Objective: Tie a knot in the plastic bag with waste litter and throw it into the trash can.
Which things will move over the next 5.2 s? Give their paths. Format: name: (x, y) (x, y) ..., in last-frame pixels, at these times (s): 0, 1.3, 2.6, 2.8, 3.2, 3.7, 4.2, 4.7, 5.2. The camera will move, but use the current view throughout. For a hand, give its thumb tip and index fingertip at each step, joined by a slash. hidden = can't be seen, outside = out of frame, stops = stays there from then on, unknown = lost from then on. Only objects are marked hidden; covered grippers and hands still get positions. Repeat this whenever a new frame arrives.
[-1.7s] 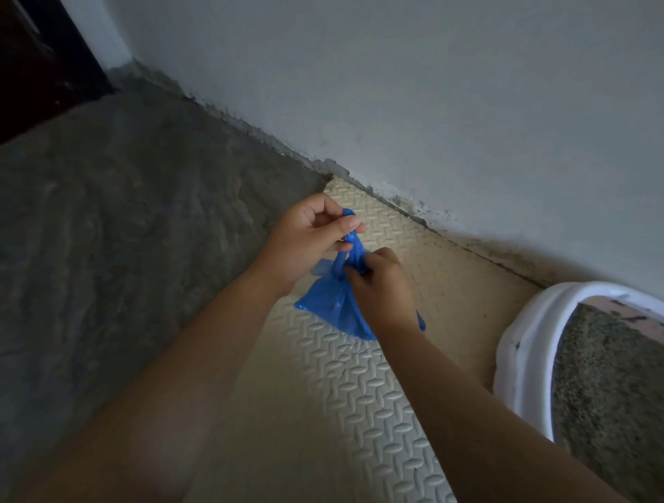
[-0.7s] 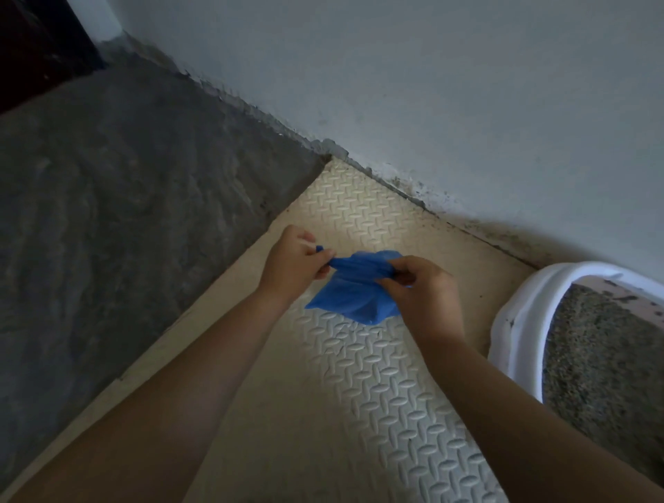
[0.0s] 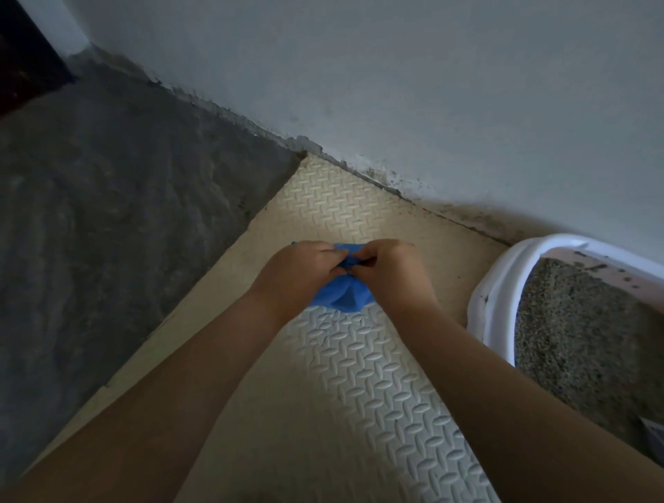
blue plastic bag: (343, 282) (298, 253) hidden hidden hidden hidden hidden hidden hidden
left hand: (341, 267)/(339, 262) (256, 250)/(261, 255) unknown
right hand: (351, 262)/(349, 255) (305, 263)/(306, 245) unknown

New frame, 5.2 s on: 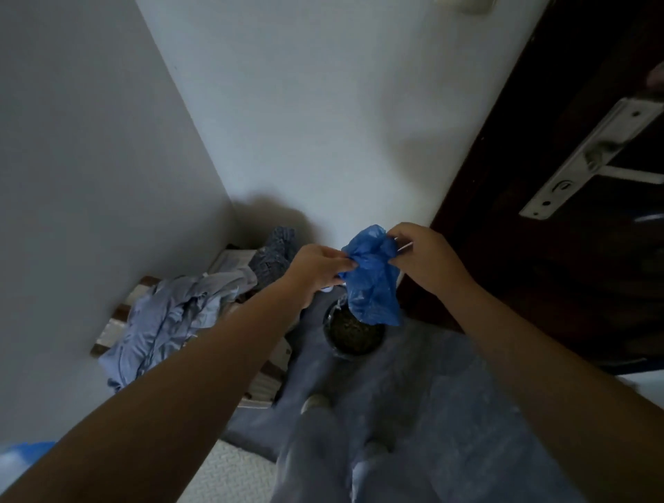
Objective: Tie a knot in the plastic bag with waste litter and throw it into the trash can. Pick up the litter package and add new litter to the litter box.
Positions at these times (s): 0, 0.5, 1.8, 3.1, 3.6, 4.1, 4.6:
blue plastic bag: (371, 276) (359, 276) (346, 282) hidden hidden hidden hidden
left hand: (354, 265)/(353, 266) (348, 278)/(348, 279) (381, 217)/(385, 187) unknown
right hand: (389, 259)/(384, 246) (382, 277)/(375, 263) (400, 223)/(414, 208) unknown

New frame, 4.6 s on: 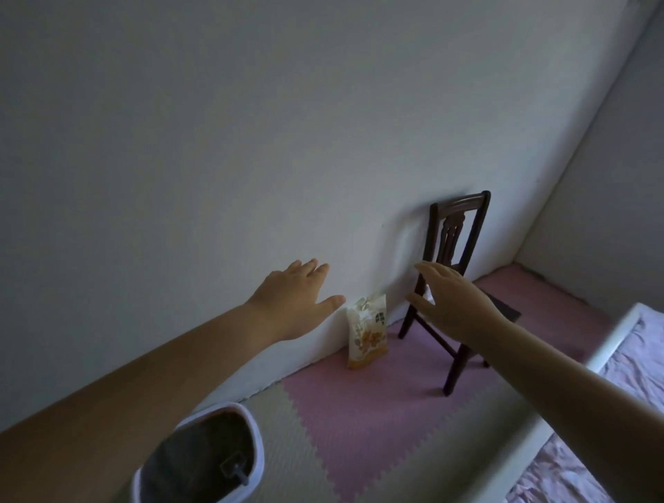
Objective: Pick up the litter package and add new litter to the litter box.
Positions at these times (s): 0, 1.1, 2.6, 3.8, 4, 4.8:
white and yellow cat litter package: (367, 332) (367, 332) (367, 332) (355, 277) (350, 233) (294, 222)
left hand: (343, 292)/(327, 256) (374, 244)/(368, 232) (360, 314)/(352, 304) (350, 238)/(349, 237) (350, 186)/(351, 184) (275, 127)/(282, 121)
right hand: (404, 292)/(415, 258) (394, 238)/(395, 229) (386, 299)/(383, 292) (393, 226)/(392, 226) (395, 178)/(395, 177) (329, 117)/(328, 119)

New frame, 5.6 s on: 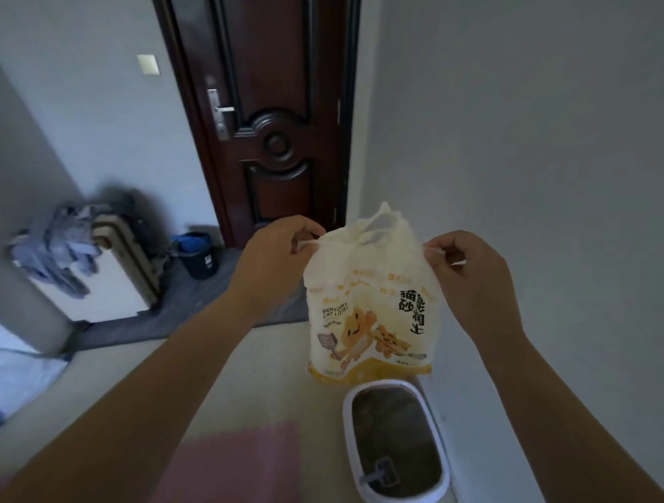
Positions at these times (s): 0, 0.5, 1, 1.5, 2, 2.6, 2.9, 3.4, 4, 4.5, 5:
white and yellow cat litter package: (371, 303) (233, 257) (242, 189) (281, 150) (323, 161) (269, 234) (255, 262) (320, 260) (330, 282) (314, 326) (291, 317)
left hand: (316, 243)/(327, 233) (219, 185)/(226, 180) (230, 158)/(234, 152) (271, 127)/(276, 124) (326, 145)/(332, 143) (326, 202)/(331, 204) (332, 230)/(342, 235) (333, 268)/(351, 273) (346, 280)/(351, 285) (323, 276)/(326, 277) (306, 325)/(310, 328)
right hand: (430, 250)/(424, 251) (279, 194)/(275, 195) (272, 164)/(269, 164) (309, 135)/(306, 134) (343, 165)/(340, 162) (287, 233)/(289, 229) (267, 264)/(273, 260) (321, 273)/(326, 273) (304, 335)/(307, 332) (309, 352)/(309, 352) (299, 342)/(302, 342)

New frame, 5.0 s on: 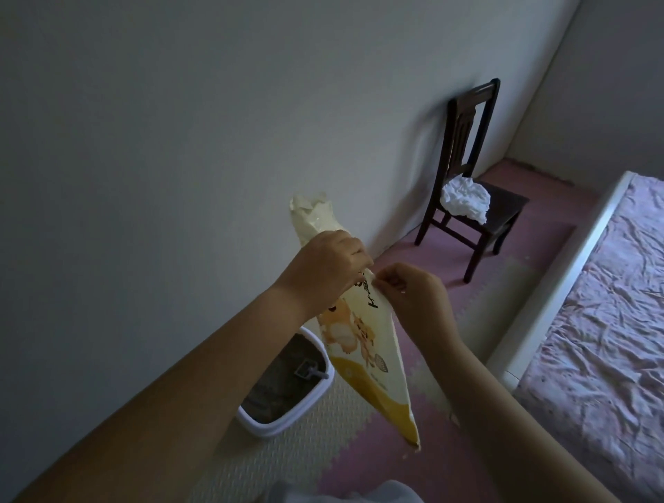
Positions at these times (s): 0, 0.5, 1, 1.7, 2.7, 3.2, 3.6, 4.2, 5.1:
white and yellow cat litter package: (351, 319) (341, 298) (341, 314) (318, 289) (278, 299) (289, 358) (306, 389) (313, 390) (307, 384)
left hand: (364, 275)/(365, 267) (357, 249)/(353, 253) (364, 279)/(361, 280) (318, 249)/(319, 252) (271, 278)/(272, 276) (279, 345)/(282, 341) (298, 371)/(299, 369) (300, 367)/(306, 364) (336, 375)/(336, 375)
right hand: (376, 282)/(374, 280) (379, 331)/(380, 324) (381, 287)/(381, 290) (413, 315)/(415, 312) (346, 314)/(344, 310) (341, 375)/(338, 372) (352, 388)/(355, 386) (360, 382)/(362, 379) (340, 382)/(342, 383)

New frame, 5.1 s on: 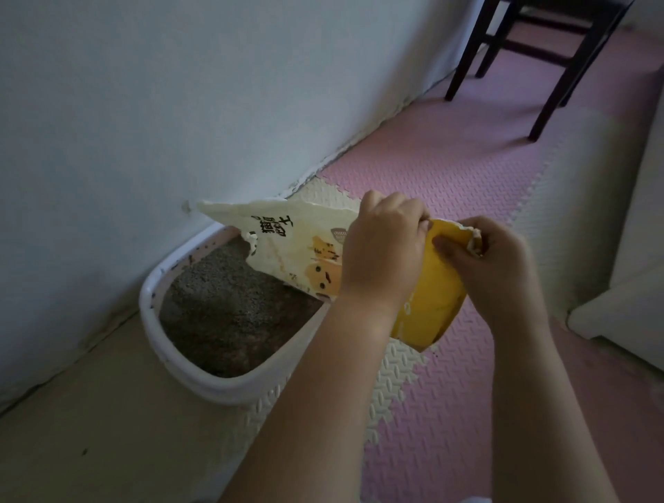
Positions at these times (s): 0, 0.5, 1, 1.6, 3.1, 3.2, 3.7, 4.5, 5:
white and yellow cat litter package: (334, 259) (314, 238) (309, 259) (308, 269) (311, 262) (314, 261) (319, 261) (365, 272) (362, 279)
left hand: (425, 215)/(424, 219) (401, 191)/(418, 158) (424, 220)/(426, 218) (422, 227)/(427, 223) (443, 193)/(452, 183) (444, 189)/(455, 175) (442, 182)/(448, 163) (351, 221)/(349, 182) (309, 241)/(310, 244)
right hand: (434, 240)/(443, 239) (425, 254)/(427, 253) (419, 286)/(418, 264) (421, 282)/(418, 275) (439, 213)/(430, 223) (440, 213)/(431, 228) (439, 212)/(432, 216) (464, 245)/(459, 252) (481, 261)/(476, 266)

